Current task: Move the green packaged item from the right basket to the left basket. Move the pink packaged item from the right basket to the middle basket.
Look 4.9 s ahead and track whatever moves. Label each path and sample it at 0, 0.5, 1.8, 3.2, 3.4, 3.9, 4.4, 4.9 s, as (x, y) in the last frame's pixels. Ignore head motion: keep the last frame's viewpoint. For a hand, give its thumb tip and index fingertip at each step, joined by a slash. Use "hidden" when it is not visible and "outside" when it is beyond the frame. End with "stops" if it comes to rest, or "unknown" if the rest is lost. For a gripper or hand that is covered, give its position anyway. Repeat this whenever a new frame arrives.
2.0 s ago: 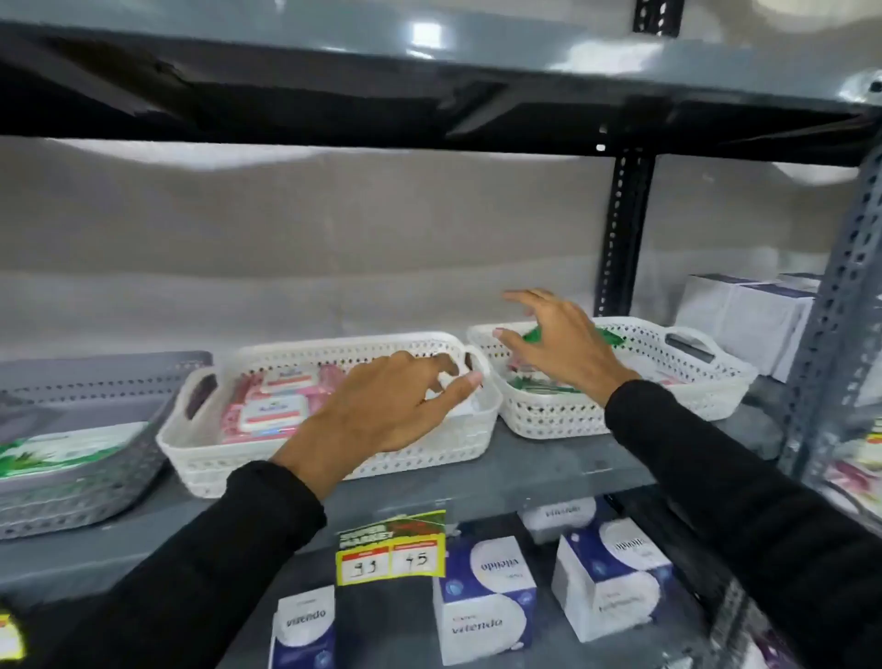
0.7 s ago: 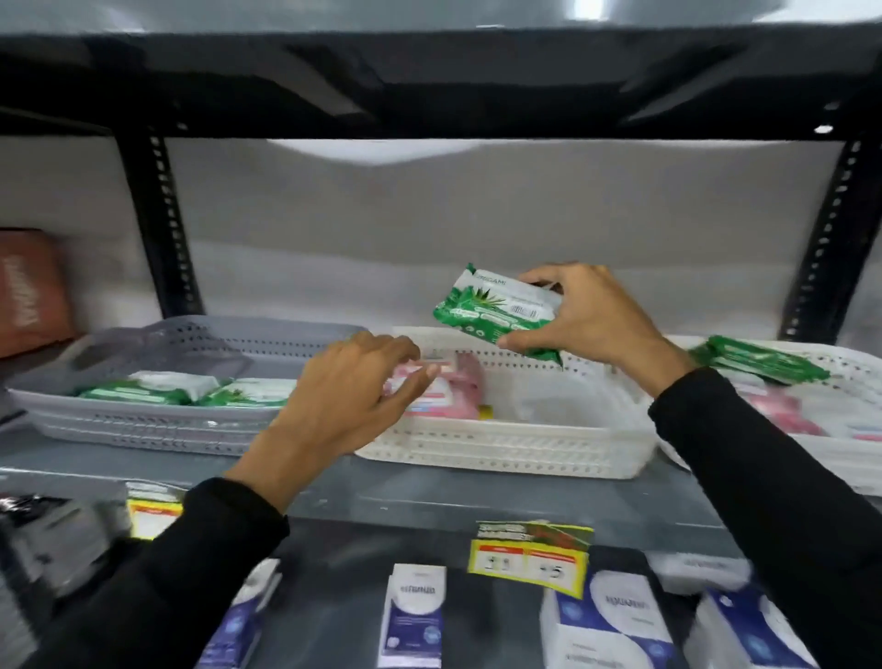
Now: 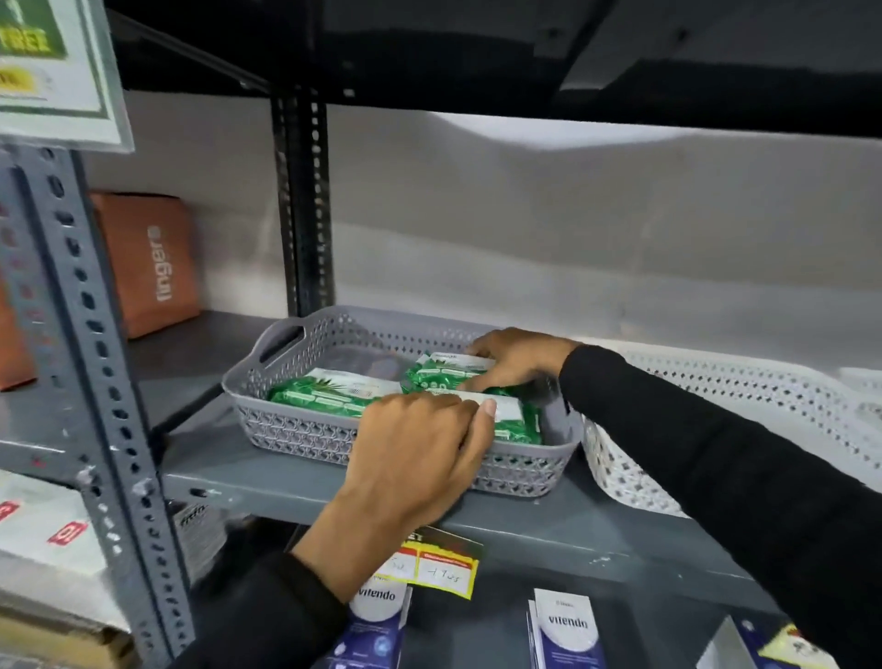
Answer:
green wipes pack: outside outside outside (356, 360) (363, 360) stops
left hand: (487, 400)/(448, 444) (834, 454)/(768, 445) outside (410, 395)/(393, 439) (441, 391)/(431, 417) (874, 460)/(809, 454) outside outside
right hand: (458, 389)/(470, 369) (720, 360)/(721, 326) outside (343, 372)/(366, 344) (362, 339)/(389, 322) (764, 355)/(755, 318) outside outside

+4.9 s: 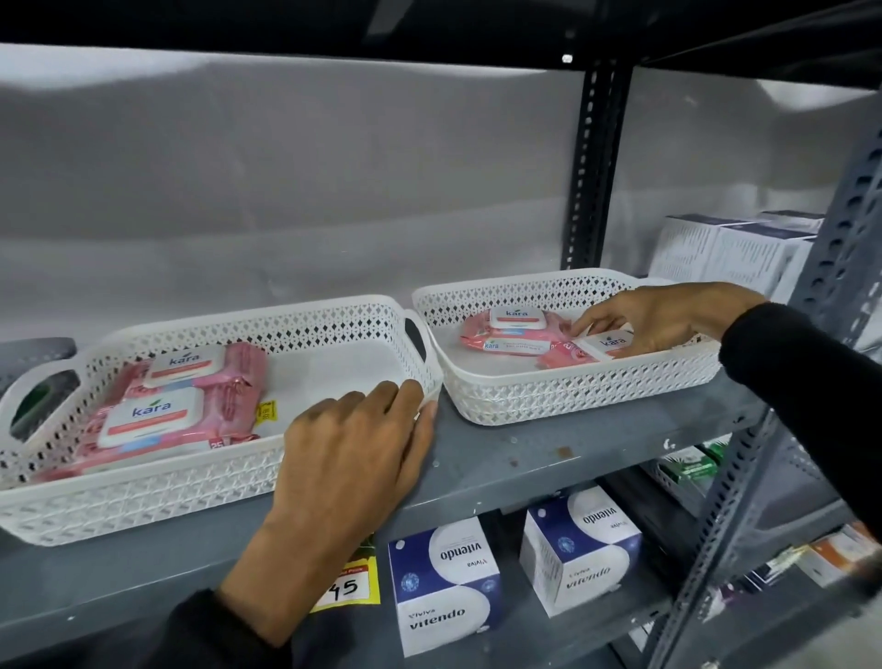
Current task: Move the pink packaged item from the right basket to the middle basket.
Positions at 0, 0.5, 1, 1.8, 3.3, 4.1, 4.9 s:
pink Kara wipes pack: (593, 349) (573, 322) (339, 298) (280, 395) stops
pink Kara wipes pack: (510, 331) (510, 331) (510, 331) (510, 331) (221, 346) (160, 363) (160, 363)
pink Kara wipes pack: (154, 419) (154, 419) (154, 419) (154, 419) (154, 419) hidden (200, 412)
left hand: (424, 403)/(395, 427) (431, 402)/(402, 419) (249, 400)/(217, 450) (343, 403)/(318, 431) (229, 449)/(171, 467) (195, 401)/(183, 423) (182, 455)/(194, 381)
right hand: (619, 370)/(574, 338) (580, 357)/(553, 297) (301, 339)/(312, 278) (401, 321)/(406, 276) (245, 374)/(268, 341) (249, 332)/(257, 291) (282, 431)/(278, 370)

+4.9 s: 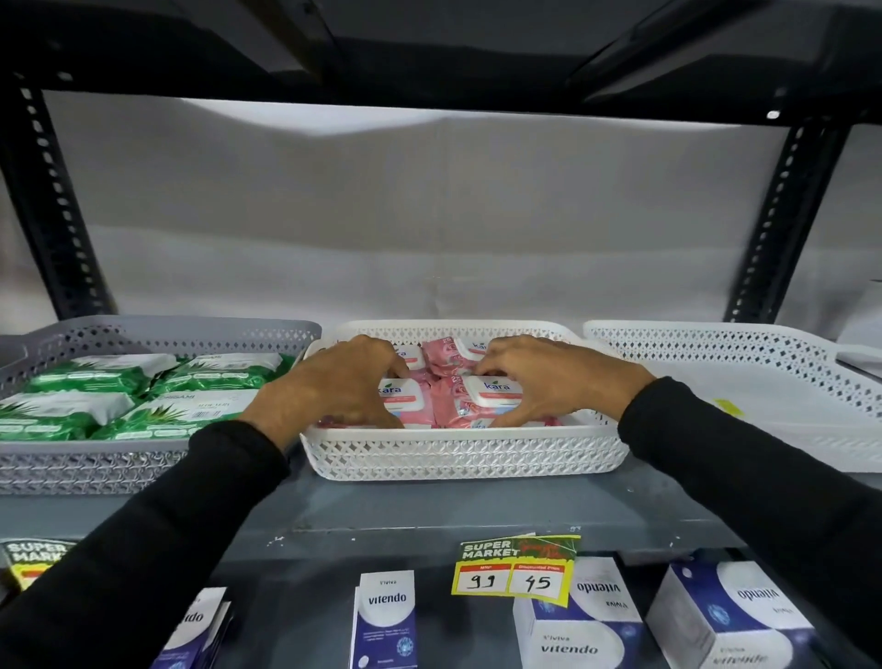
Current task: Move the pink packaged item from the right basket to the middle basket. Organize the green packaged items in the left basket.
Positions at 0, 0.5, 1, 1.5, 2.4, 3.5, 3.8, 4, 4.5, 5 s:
green wipes pack: (220, 371) (220, 371) (220, 371) (220, 371) (220, 371) (220, 371) (220, 371) (220, 371) (232, 370) (185, 371)
green wipes pack: (103, 372) (103, 372) (103, 372) (103, 372) (103, 372) (103, 372) (103, 372) (103, 372) (130, 372) (144, 371)
pink Kara wipes pack: (489, 400) (499, 407) (510, 401) stops
pink Kara wipes pack: (462, 355) (462, 355) (477, 356) (497, 360) (471, 362) stops
green wipes pack: (55, 415) (55, 415) (55, 415) (55, 415) (55, 415) outside outside outside stops
left hand: (405, 433)/(408, 373) (408, 432)/(415, 381) (404, 377)/(396, 342) (399, 379)/(406, 343) (429, 374)/(422, 345) (51, 441)/(112, 390) (31, 445)/(96, 394) (76, 376)/(119, 338) (121, 378)/(153, 354) (121, 364)/(151, 343)
right hand: (485, 429)/(474, 376) (496, 432)/(489, 394) (493, 381)/(484, 336) (508, 384)/(496, 362) (470, 364)/(480, 340) (161, 438)/(184, 388) (135, 439)/(172, 388) (171, 371)/(210, 332) (208, 384)/(239, 345) (147, 357)/(203, 335)

